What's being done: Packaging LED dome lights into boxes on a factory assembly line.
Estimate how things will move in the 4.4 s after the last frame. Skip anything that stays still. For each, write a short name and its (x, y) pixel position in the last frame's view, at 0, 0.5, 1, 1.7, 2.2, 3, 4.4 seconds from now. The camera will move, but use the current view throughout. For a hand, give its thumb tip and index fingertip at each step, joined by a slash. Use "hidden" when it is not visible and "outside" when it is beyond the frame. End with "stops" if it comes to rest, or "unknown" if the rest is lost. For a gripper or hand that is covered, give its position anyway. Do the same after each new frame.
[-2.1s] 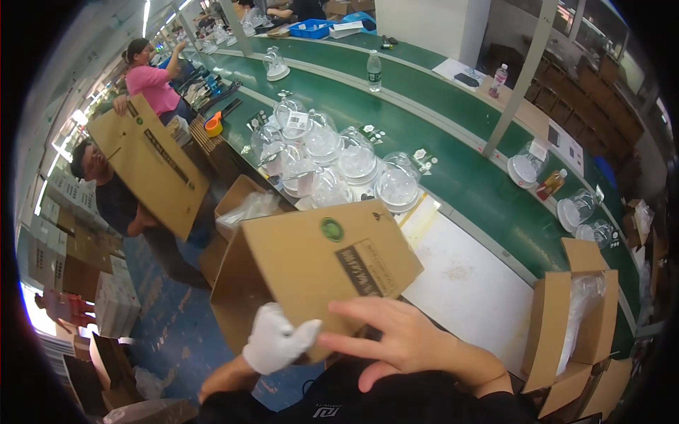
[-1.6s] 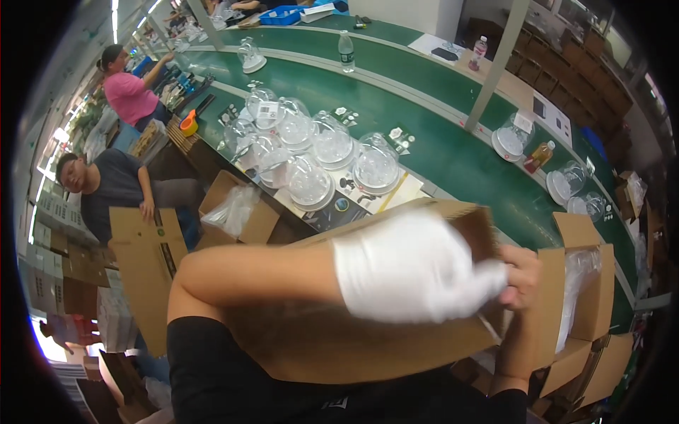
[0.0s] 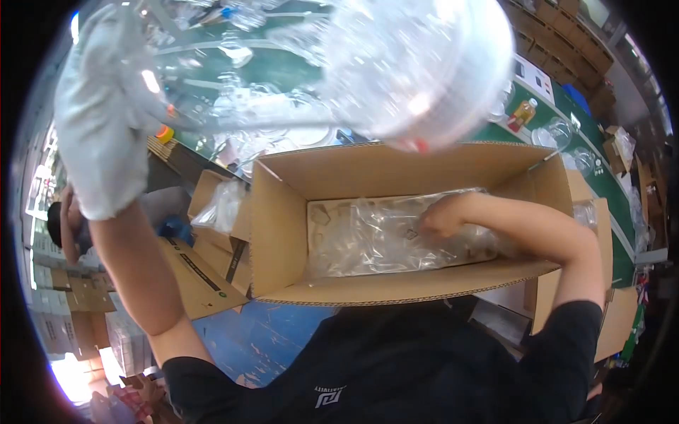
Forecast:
clear LED dome with green tag: (339, 69) (329, 210) (323, 231) (351, 238) (351, 229) (357, 236) (347, 245)
clear plastic liner bag: (393, 235) (444, 252) (466, 252) (435, 241) (415, 244) (417, 245) (413, 237)
left hand: (134, 51)/(127, 12) (260, 175)/(244, 169) (261, 208)/(245, 194) (348, 236)/(347, 225) (343, 211)/(333, 205) (345, 207)/(333, 207) (362, 274)/(363, 262)
right hand: (434, 243)/(425, 238) (423, 271)/(409, 268) (518, 311)/(506, 314) (347, 194)/(338, 208) (387, 214)/(391, 218) (400, 235)/(391, 231) (314, 215)/(306, 210)

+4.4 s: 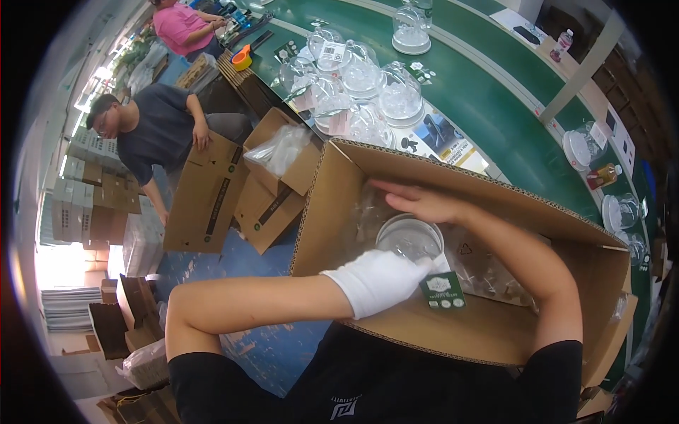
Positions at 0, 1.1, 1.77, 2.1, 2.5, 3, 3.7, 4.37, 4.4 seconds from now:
clear LED dome with green tag: (410, 244) (403, 241) (397, 235) (397, 235) (399, 236) (402, 236) (402, 227) (411, 213) (411, 212)
clear plastic liner bag: (472, 260) (466, 254) (473, 256) (470, 254) (474, 253) (472, 252) (448, 257) (467, 244) (470, 240)
left hand: (411, 280)/(417, 267) (411, 227)/(407, 215) (406, 216)/(405, 203) (406, 213)/(403, 201) (407, 213)/(403, 200) (408, 215)/(404, 201) (413, 229)/(410, 210) (417, 237)/(421, 222) (415, 234)/(420, 218)
right hand: (386, 196)/(377, 186) (468, 287)/(460, 258) (451, 287)/(445, 265) (434, 285)/(424, 270) (435, 258)/(440, 239) (436, 287)/(427, 286) (465, 251)/(461, 231) (487, 263)/(486, 240) (492, 261)/(491, 237)

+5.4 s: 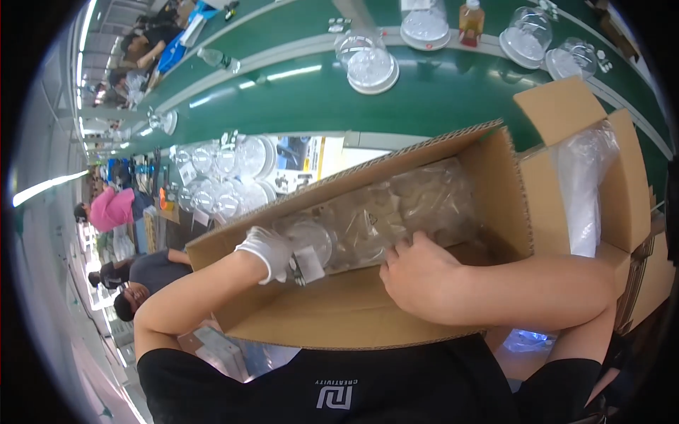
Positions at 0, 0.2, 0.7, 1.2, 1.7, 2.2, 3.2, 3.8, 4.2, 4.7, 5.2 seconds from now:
clear LED dome with green tag: (367, 63) (367, 63) (393, 71) (402, 76) outside outside (373, 54) (363, 68) (352, 41) (331, 30) (322, 76)
clear plastic liner bag: (382, 217) (385, 216) (386, 209) (371, 218) (351, 241) stops
left hand: (285, 273)/(286, 254) (341, 161)/(345, 150) (387, 44)/(389, 32) (390, 45)/(384, 37) outside unknown
right hand: (421, 284)/(406, 262) (422, 277)/(412, 259) (414, 256)/(411, 240) (401, 251)/(398, 239) (420, 115)/(443, 47) (289, 94)/(301, 48) (343, 123)/(309, 86) (363, 81)/(292, 108) (367, 41)/(288, 82) (381, 69)/(327, 74) (323, 113)/(288, 113)

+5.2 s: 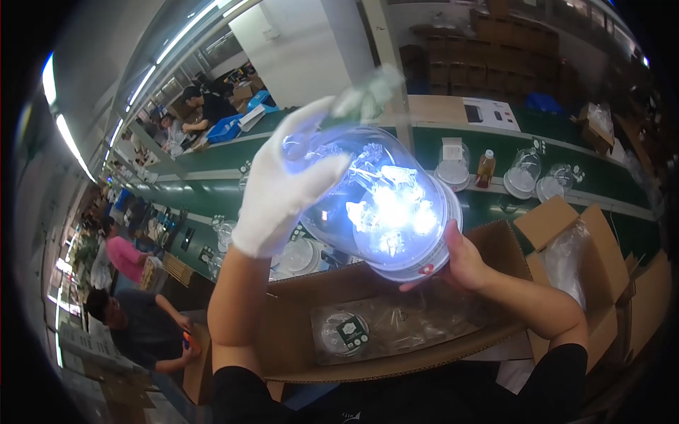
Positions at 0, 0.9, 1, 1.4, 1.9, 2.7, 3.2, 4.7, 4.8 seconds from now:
clear LED dome with green tag: (377, 201) (361, 264) (357, 272) (391, 289) (414, 299) (387, 313) (392, 316) (393, 319) (396, 321)
clear plastic liner bag: (401, 318) (401, 318) hidden hidden hidden (449, 318) (436, 309) stops
left hand: (342, 151)/(323, 109) (248, 259)/(259, 233) (256, 263)/(268, 254) (331, 289)/(311, 279) (381, 293)/(371, 288) (381, 301)/(375, 292) (396, 325)/(393, 314) (393, 328)/(387, 317) (397, 333)/(394, 319)
right hand: (453, 214)/(407, 216) (429, 258)/(402, 268) (427, 270)/(402, 277) (457, 290)/(436, 293) (486, 330)/(477, 310) (478, 335)/(472, 333) (443, 302)/(435, 300) (442, 295)/(440, 280) (442, 297)/(440, 281)

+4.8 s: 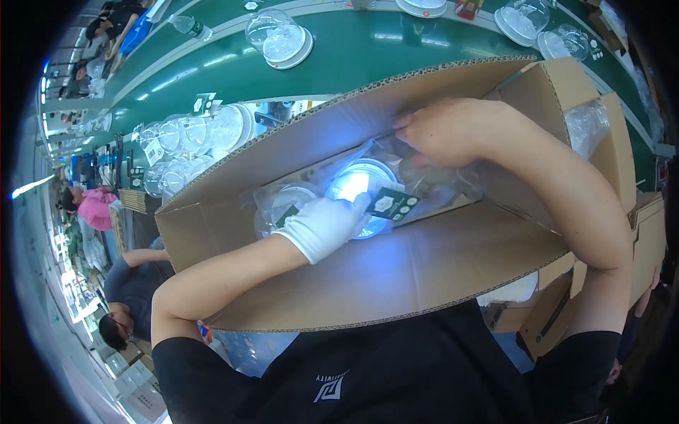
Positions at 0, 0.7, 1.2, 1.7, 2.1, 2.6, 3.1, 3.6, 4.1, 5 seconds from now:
clear LED dome with green tag: (280, 39) (280, 39) (280, 39) (348, 26) outside hidden hidden hidden hidden (459, 10)
clear plastic liner bag: (416, 182) (401, 165) (416, 177) (433, 141) (435, 183) stops
left hand: (364, 216)/(357, 195) (364, 216)/(360, 189) outside (346, 4)/(333, 4) outside unknown
right hand: (426, 167)/(421, 139) (426, 160)/(417, 136) (426, 160)/(416, 153) (410, 169)/(411, 162) (381, 163)/(392, 154) (370, 61)/outside (617, 131)/(577, 30) (594, 77)/(520, 14) (596, 66)/(529, 15) (592, 63)/(531, 26)

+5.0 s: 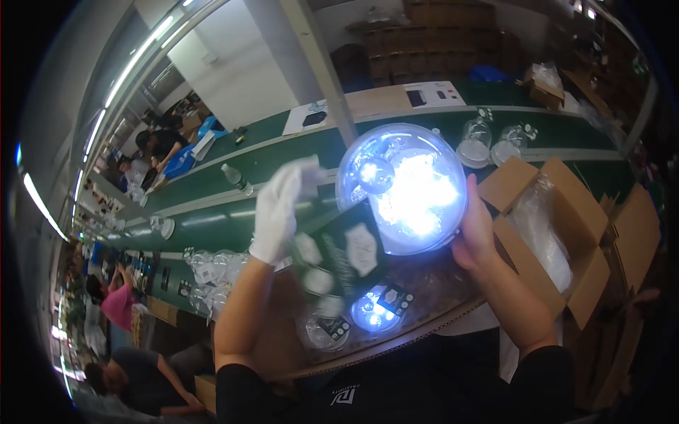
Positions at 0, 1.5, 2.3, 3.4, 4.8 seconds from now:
clear LED dome with green tag: (401, 191) (430, 192) (421, 260) (411, 274) (428, 273)
clear plastic liner bag: (424, 286) (424, 286) (424, 286) (450, 267) (452, 279)
left hand: (312, 189)/(323, 170) (387, 242)/(362, 169) (398, 242)/(393, 243) (413, 278)/(406, 274) (431, 279)/(428, 271)
right hand: (473, 176)/(441, 177) (511, 162)/(483, 159) (511, 243)/(517, 265) (478, 309)/(479, 312) (461, 257)/(455, 253)

